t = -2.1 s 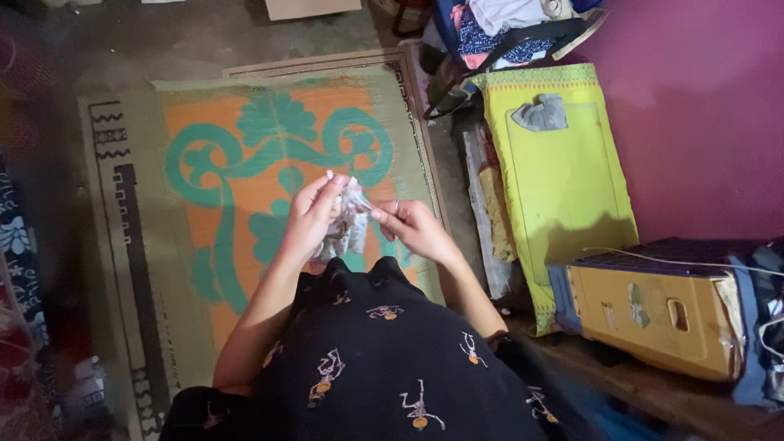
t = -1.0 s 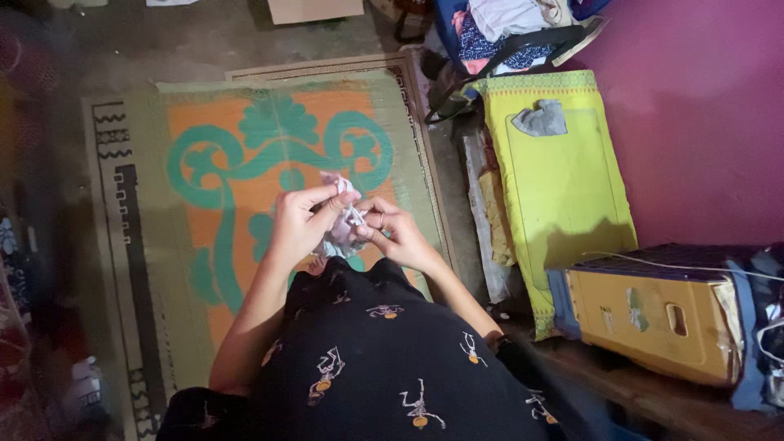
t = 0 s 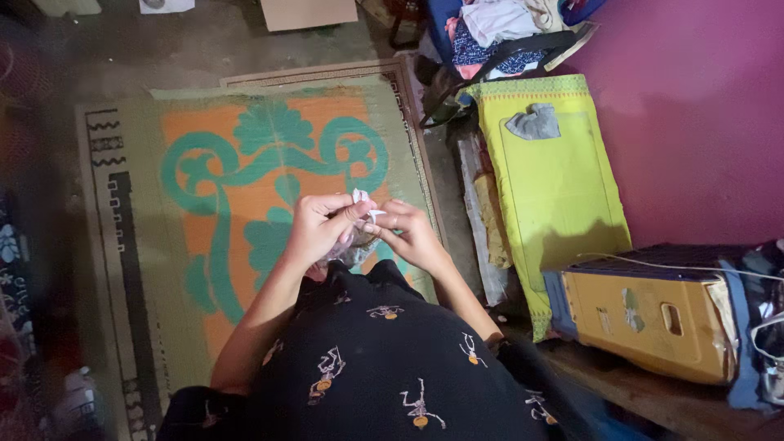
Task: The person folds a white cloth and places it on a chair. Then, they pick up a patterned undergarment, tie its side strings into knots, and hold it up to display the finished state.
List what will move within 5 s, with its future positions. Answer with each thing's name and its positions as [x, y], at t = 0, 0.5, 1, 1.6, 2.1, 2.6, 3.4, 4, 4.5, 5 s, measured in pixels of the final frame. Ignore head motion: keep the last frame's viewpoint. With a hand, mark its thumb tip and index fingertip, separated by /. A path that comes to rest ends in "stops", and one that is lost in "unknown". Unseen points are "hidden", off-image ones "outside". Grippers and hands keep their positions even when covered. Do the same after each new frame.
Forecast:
small white patterned undergarment with ties: [355, 238] [361, 237] [364, 236] [363, 225] [364, 217] [358, 213] [357, 219] [327, 219] [363, 239] [363, 225]
left hand: [365, 208]/[371, 202] [371, 207]/[377, 206] [379, 214]/[386, 209] [368, 199]/[375, 198] [353, 195]/[357, 196] [327, 186]/[335, 196] [359, 207]/[362, 206] [291, 171]/[274, 158] [375, 222]/[377, 209] [355, 200]/[354, 202]
right hand: [369, 232]/[365, 222] [372, 232]/[371, 220] [373, 220]/[387, 214] [386, 206]/[380, 199] [422, 184]/[417, 184] [426, 200]/[431, 194] [350, 236]/[354, 219] [374, 221]/[376, 212] [381, 226]/[379, 216] [401, 207]/[408, 201]

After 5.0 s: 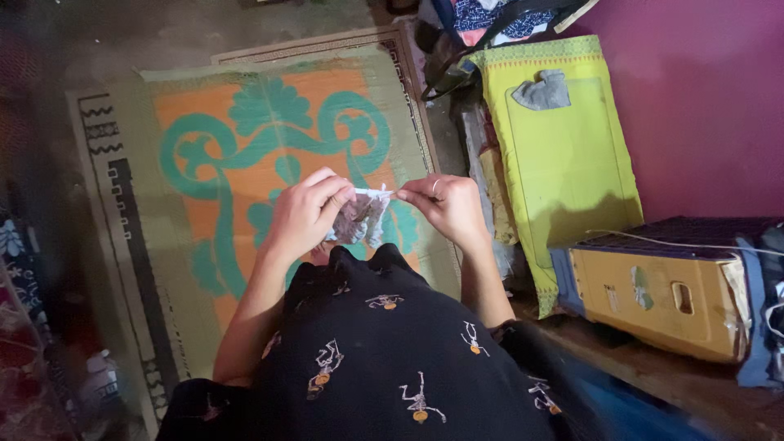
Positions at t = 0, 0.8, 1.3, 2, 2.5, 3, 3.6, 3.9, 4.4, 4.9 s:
small white patterned undergarment with ties: [360, 217] [374, 212] [376, 222] [366, 224] [367, 228] [371, 238] [362, 237] [355, 237] [359, 229] [362, 232]
left hand: [350, 191]/[350, 193] [351, 178]/[363, 196] [356, 186]/[373, 189] [366, 196]/[371, 177] [369, 202]/[370, 184] [370, 214]/[358, 196] [365, 207]/[375, 205] [360, 204]/[367, 201] [370, 216]/[373, 207] [364, 217]/[371, 207]
right hand: [400, 196]/[407, 189] [424, 182]/[414, 193] [392, 197]/[386, 193] [385, 207]/[380, 191] [383, 211]/[397, 190] [384, 218]/[382, 210] [375, 219]/[389, 212] [373, 228]/[375, 219] [376, 223]/[377, 199] [371, 222]/[381, 208]

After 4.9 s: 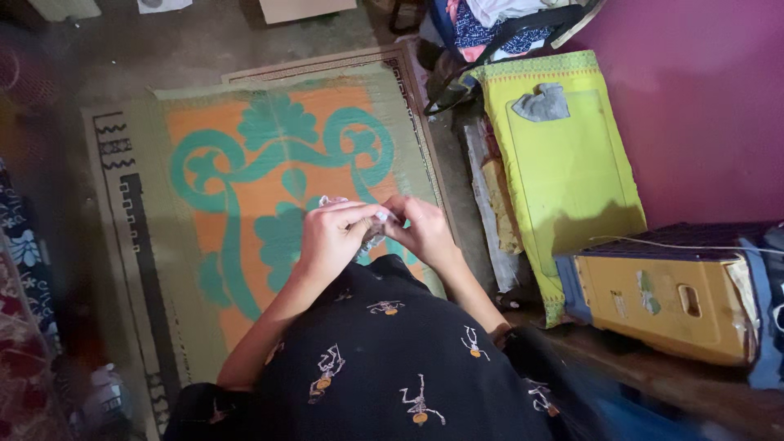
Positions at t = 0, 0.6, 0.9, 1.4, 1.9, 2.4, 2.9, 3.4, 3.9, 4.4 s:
small white patterned undergarment with ties: [371, 232] [382, 235] [383, 239] [384, 229] [402, 221] [403, 219] [392, 217] [385, 215] [380, 216] [377, 210]
left hand: [373, 217]/[380, 206] [373, 219]/[384, 212] [383, 230]/[391, 224] [384, 228]/[392, 232] [377, 230]/[392, 234] [388, 223]/[392, 219] [375, 205]/[372, 209] [365, 199]/[368, 208] [360, 198]/[361, 203] [297, 162]/[304, 157]
right hand: [379, 222]/[389, 208] [400, 221]/[395, 206] [400, 222]/[397, 209] [410, 204]/[418, 193] [441, 173]/[471, 174] [449, 170]/[480, 171] [437, 173]/[467, 177] [434, 174]/[463, 180] [435, 174]/[465, 179] [446, 175]/[464, 171]

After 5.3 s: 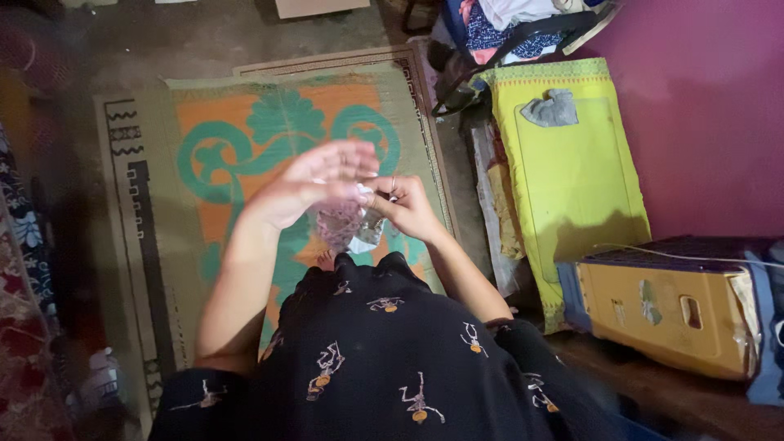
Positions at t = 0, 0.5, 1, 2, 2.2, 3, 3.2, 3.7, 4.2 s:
small white patterned undergarment with ties: [350, 222] [369, 224] [386, 206] [369, 217] [374, 219] [369, 206] [362, 207] [369, 214] [380, 216]
left hand: [355, 184]/[370, 147] [345, 190]/[355, 196] [352, 182]/[369, 190] [369, 198]/[373, 174] [363, 202]/[371, 187] [341, 184]/[330, 202] [345, 180]/[348, 199] [377, 203]/[381, 179] [368, 194]/[366, 183]
right hand: [362, 198]/[357, 195] [388, 180]/[382, 189] [382, 194]/[381, 174] [386, 202]/[384, 190] [389, 197]/[387, 188] [409, 186]/[408, 180] [408, 187]/[405, 181] [415, 167]/[418, 154] [404, 185]/[415, 164]

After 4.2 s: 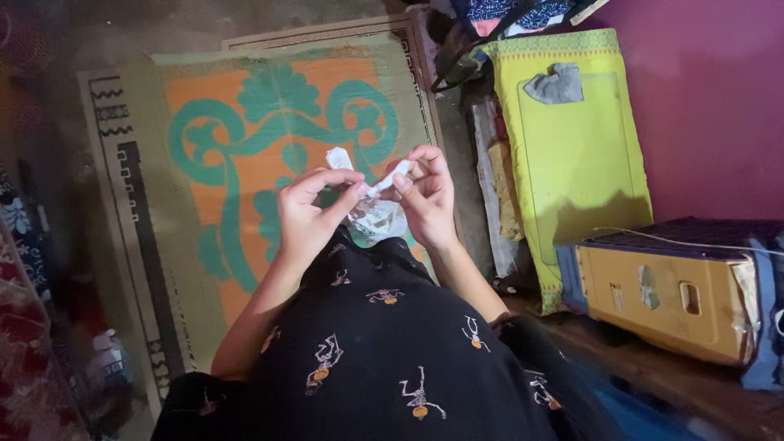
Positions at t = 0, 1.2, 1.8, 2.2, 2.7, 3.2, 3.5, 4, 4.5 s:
small white patterned undergarment with ties: [374, 211] [385, 206] [366, 196] [349, 186] [301, 138] [366, 15] outside outside outside
left hand: [360, 188]/[359, 177] [396, 209]/[388, 196] [358, 189]/[364, 185] [345, 178]/[350, 181] [297, 115]/[301, 114] outside outside outside outside
right hand: [399, 178]/[410, 155] [406, 182]/[422, 154] [407, 169]/[431, 142] [391, 149]/[412, 127] [331, 127]/[335, 113] outside outside outside outside

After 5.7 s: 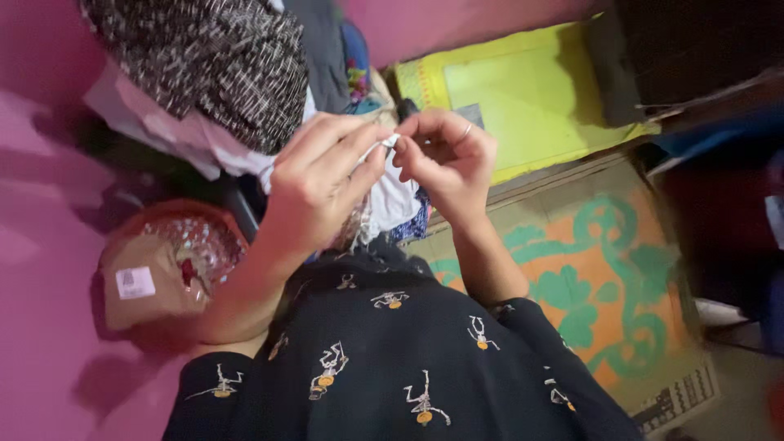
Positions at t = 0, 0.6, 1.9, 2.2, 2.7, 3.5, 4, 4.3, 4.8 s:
small white patterned undergarment with ties: [374, 190] [373, 182] [360, 190] [357, 193] [346, 196] [344, 192] [347, 182] [372, 183] [365, 189]
left hand: [380, 153]/[380, 134] [368, 160]/[368, 142] [354, 179]/[343, 180] [345, 182]/[337, 176] [337, 190]/[328, 184] [327, 172]/[326, 169] [325, 171]/[309, 157] [358, 188]/[313, 143] [358, 180]/[315, 146]
right hand: [401, 143]/[403, 135] [385, 148]/[380, 145] [365, 168]/[363, 169] [362, 176]/[362, 173] [348, 178]/[352, 179] [364, 174]/[369, 166] [374, 167]/[373, 162] [377, 162]/[379, 153] [383, 160]/[383, 155]

